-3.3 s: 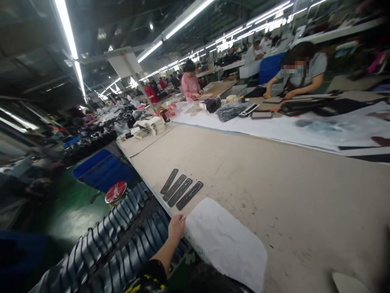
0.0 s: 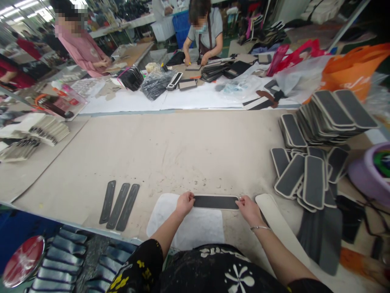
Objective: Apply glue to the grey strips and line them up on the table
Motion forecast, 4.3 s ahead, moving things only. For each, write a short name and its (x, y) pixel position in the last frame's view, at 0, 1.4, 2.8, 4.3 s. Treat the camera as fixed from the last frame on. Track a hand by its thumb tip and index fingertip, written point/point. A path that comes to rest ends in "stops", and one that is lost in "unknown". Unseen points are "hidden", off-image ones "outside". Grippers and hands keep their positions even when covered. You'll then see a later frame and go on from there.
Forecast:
left hand: (193, 200)/(193, 198) (193, 198)/(191, 194) (193, 209)/(195, 195) (205, 220)/(204, 202)
right hand: (238, 201)/(239, 201) (237, 202)/(240, 201) (237, 202)/(239, 202) (204, 221)/(203, 204)

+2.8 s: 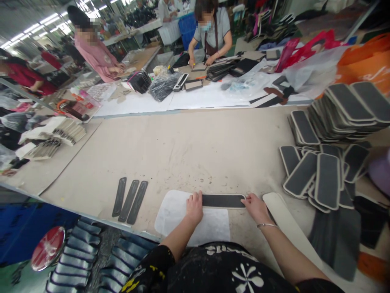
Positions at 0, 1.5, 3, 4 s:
dark grey strip: (222, 200) (225, 201) (220, 202) (223, 216)
cream backing panel: (222, 200) (222, 200) (220, 202) (223, 216)
left hand: (200, 206)/(202, 193) (212, 217)/(210, 200) (222, 222)/(220, 215) (220, 206)/(217, 202)
right hand: (244, 200)/(247, 200) (210, 218)/(209, 201) (237, 208)/(238, 203) (243, 229)/(250, 240)

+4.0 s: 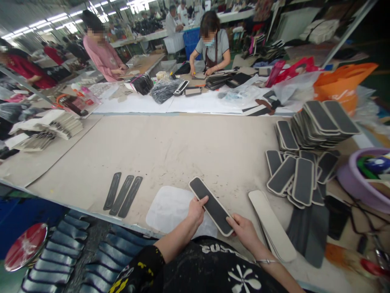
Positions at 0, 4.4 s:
cream backing panel: (272, 224) (187, 203)
left hand: (209, 197)/(206, 194) (119, 214)/(122, 215)
right hand: (228, 218)/(233, 227) (194, 213)/(194, 208)

